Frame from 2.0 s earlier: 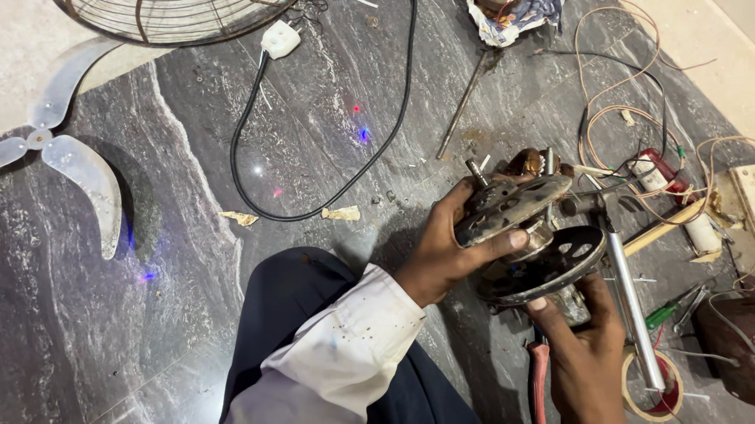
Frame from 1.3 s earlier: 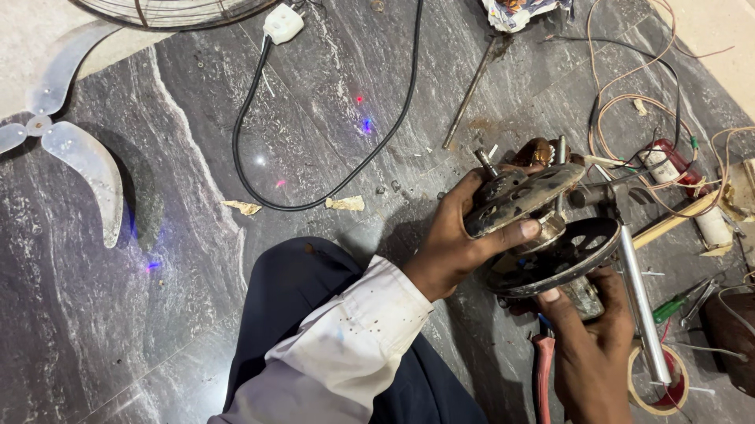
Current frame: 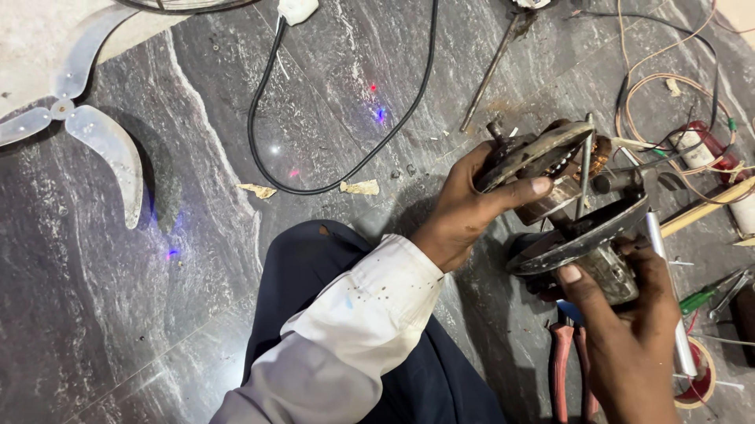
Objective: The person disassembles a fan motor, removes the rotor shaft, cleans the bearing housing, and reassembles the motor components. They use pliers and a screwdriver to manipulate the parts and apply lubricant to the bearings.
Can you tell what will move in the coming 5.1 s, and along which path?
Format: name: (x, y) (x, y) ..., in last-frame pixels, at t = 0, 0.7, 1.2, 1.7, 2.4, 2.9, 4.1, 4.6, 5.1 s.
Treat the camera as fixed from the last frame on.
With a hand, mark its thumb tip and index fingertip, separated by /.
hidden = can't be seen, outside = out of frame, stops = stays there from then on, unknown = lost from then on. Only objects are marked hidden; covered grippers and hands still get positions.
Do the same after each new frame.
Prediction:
fan motor housing with rotor: (562, 206) (566, 213) (569, 210) (574, 212) (560, 199) (400, 77) (357, 80) (370, 60) (371, 49)
left hand: (547, 187)/(539, 157) (562, 219)/(544, 165) (564, 217)/(553, 162) (566, 217)/(561, 160) (538, 195)/(548, 166) (362, 105)/(394, 95) (348, 87)/(380, 98) (406, 86)/(403, 84) (418, 106)/(421, 102)
right hand: (573, 272)/(599, 245) (562, 270)/(616, 242) (577, 269)/(622, 243) (586, 270)/(627, 253) (572, 261)/(604, 228) (563, 261)/(565, 225) (489, 280)/(496, 246) (480, 309)/(489, 262) (488, 323)/(500, 276)

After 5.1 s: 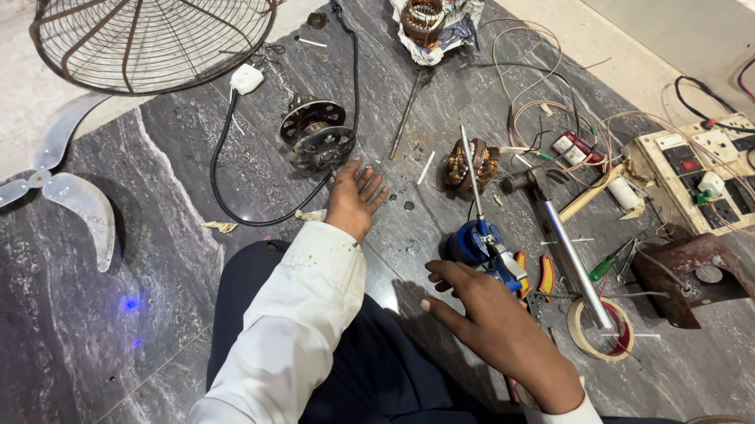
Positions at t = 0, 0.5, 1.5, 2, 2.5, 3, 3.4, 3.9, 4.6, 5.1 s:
blue oil can with long spout: (480, 243) (480, 243) (453, 241) (438, 236) stops
copper-wound stator with lead wires: (471, 166) (471, 166) (474, 155) (475, 153) (489, 154) stops
thin copper-coloured test lead: (551, 71) (551, 71) (551, 71) (551, 71) (551, 71) (551, 71) (551, 71) (551, 71) (551, 71) (540, 18)
thin test lead with dark tip: (661, 120) (661, 120) (661, 120) (661, 120) (712, 140) (750, 163) (746, 176) (741, 176) (587, 54) (560, 43)
left hand: (356, 162)/(360, 160) (393, 142)/(390, 141) (457, 172)/(451, 158) (460, 169)/(453, 158) (422, 108)/(413, 119) (416, 95)/(408, 99) (414, 94)/(407, 96) (421, 99)/(414, 98) (420, 124)/(415, 123) (423, 137)/(418, 135)
right hand: (425, 302)/(430, 267) (433, 311)/(437, 276) (471, 277)/(478, 264) (589, 258)/(578, 254) (703, 164)/(731, 166) (739, 180)/(748, 184) (752, 213)/(745, 205) (736, 214)/(736, 215) (578, 55)/(589, 62) (557, 48)/(572, 54)

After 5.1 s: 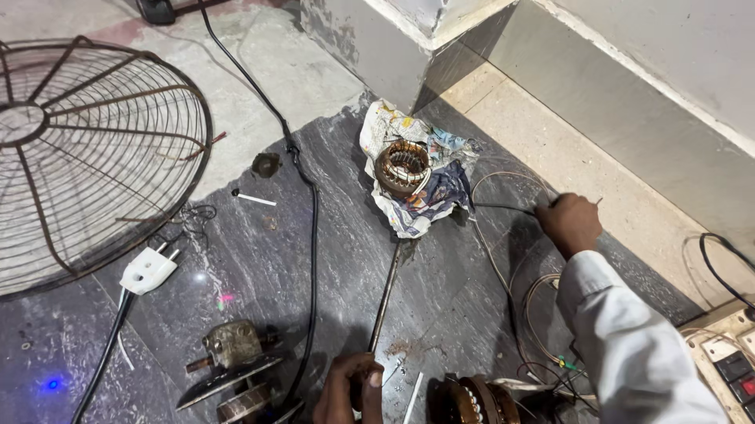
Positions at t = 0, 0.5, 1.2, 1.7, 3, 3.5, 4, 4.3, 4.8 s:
thin copper-coloured test lead: (513, 175) (536, 208) (574, 222) hidden hidden hidden hidden hidden hidden
thin test lead with dark tip: (540, 210) (465, 206) (587, 244) outside outside hidden hidden hidden hidden
left hand: (374, 366)/(368, 357) (376, 370)/(375, 360) (326, 363)/(344, 363) outside outside outside outside outside outside
right hand: (537, 211)/(554, 216) (465, 182)/(487, 196) (595, 226)/(579, 232) outside outside outside outside outside outside

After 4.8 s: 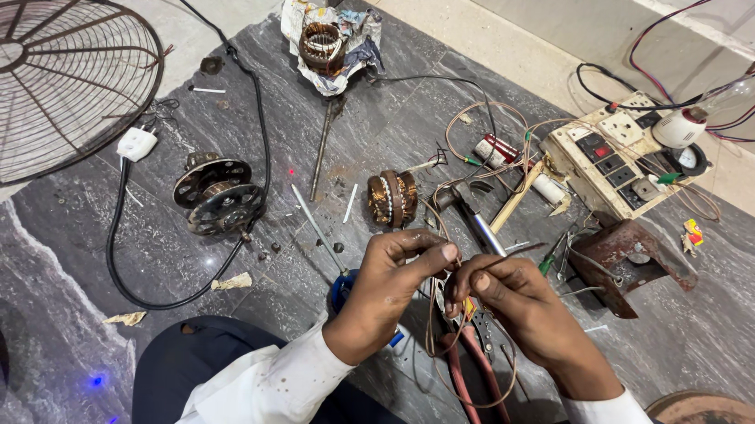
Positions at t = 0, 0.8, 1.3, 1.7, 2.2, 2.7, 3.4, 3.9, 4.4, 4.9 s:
thin copper-coloured test lead: (433, 294) (385, 188) (391, 166) (418, 180) (430, 195) (419, 194) (344, 257) (318, 216) (289, 229) (306, 247)
thin test lead with dark tip: (507, 257) (504, 207) (451, 203) (448, 199) (465, 192) (461, 191) (470, 199) (478, 205) (474, 196) (476, 198)
left hand: (447, 252)/(454, 259) (377, 189)/(371, 191) (388, 166)/(377, 174) (410, 188)/(403, 193) (414, 203)/(416, 205) (412, 201)/(407, 204) (318, 215)/(317, 219) (314, 163)/(316, 169) (296, 179)/(299, 188) (319, 205)/(318, 211)
right hand: (476, 277)/(459, 298) (499, 219)/(503, 210) (457, 212)/(462, 207) (453, 208)/(453, 206) (472, 198)/(473, 194) (470, 199)/(471, 196) (481, 205)/(479, 196) (488, 209)/(487, 201) stops

